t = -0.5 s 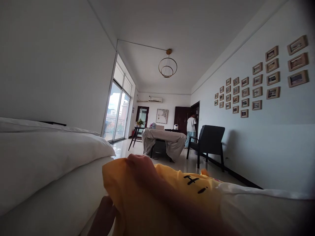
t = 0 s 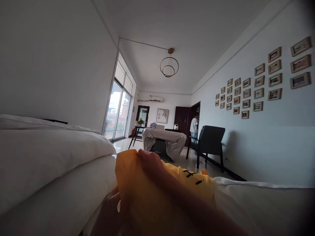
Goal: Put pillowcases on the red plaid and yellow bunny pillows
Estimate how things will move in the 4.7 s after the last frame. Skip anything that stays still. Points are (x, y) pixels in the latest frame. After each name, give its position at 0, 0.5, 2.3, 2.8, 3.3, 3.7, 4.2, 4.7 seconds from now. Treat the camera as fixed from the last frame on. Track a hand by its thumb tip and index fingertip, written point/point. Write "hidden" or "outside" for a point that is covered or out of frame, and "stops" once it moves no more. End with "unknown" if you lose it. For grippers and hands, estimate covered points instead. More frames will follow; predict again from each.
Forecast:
yellow bunny pillowcase: (155, 197) (152, 197) outside (163, 225) (149, 202) (151, 206) (158, 200) (154, 205)
white pillow: (249, 206) (251, 212) outside outside outside outside outside outside
left hand: (133, 198)/(132, 201) (120, 188)/(120, 200) (135, 187)/(123, 205) (123, 177)/(115, 192) outside/(184, 217) (195, 203)/(198, 197) unknown
right hand: (140, 156)/(140, 161) (138, 158)/(140, 164) (199, 199)/(189, 199) (213, 212)/(222, 212) (205, 190)/(208, 193) (224, 182)/(219, 176) outside/(217, 217) (205, 209)/(199, 207)

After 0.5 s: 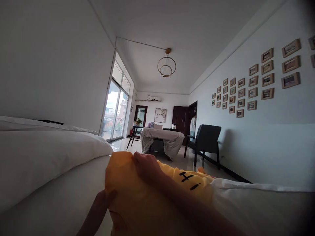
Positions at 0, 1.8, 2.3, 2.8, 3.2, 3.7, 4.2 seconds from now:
yellow bunny pillowcase: (150, 197) outside (160, 225) (146, 202) (149, 206) (156, 200) (152, 204)
white pillow: (246, 208) outside outside outside outside outside outside
left hand: (117, 189)/(118, 201) (133, 188)/(120, 206) (120, 177)/(112, 193) (175, 235)/(182, 216) (193, 201)/(196, 195) unknown
right hand: (135, 158)/(137, 164) (197, 197)/(187, 198) (210, 210)/(218, 209) (202, 188)/(205, 190) (220, 179)/(216, 174) outside/(214, 214) (202, 206)/(196, 205)

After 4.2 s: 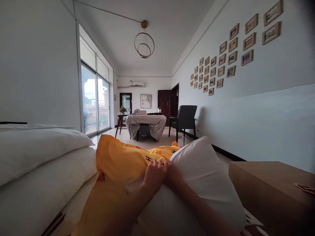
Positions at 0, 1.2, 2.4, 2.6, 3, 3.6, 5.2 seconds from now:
yellow bunny pillowcase: (118, 176) (119, 176) (101, 159) (105, 165) (102, 174) (100, 179) hidden
white pillow: (192, 184) (194, 185) (167, 163) (171, 179) (169, 186) (172, 187) (162, 203)
left hand: (162, 166)/(164, 163) (152, 180)/(158, 175) (58, 144)/(58, 155) unknown
right hand: (159, 167)/(156, 168) (163, 167)/(161, 165) (176, 130)/(177, 129) (176, 146)/(176, 144) (150, 169)/(155, 161) (151, 157)/(150, 158) (122, 212)/(120, 192)

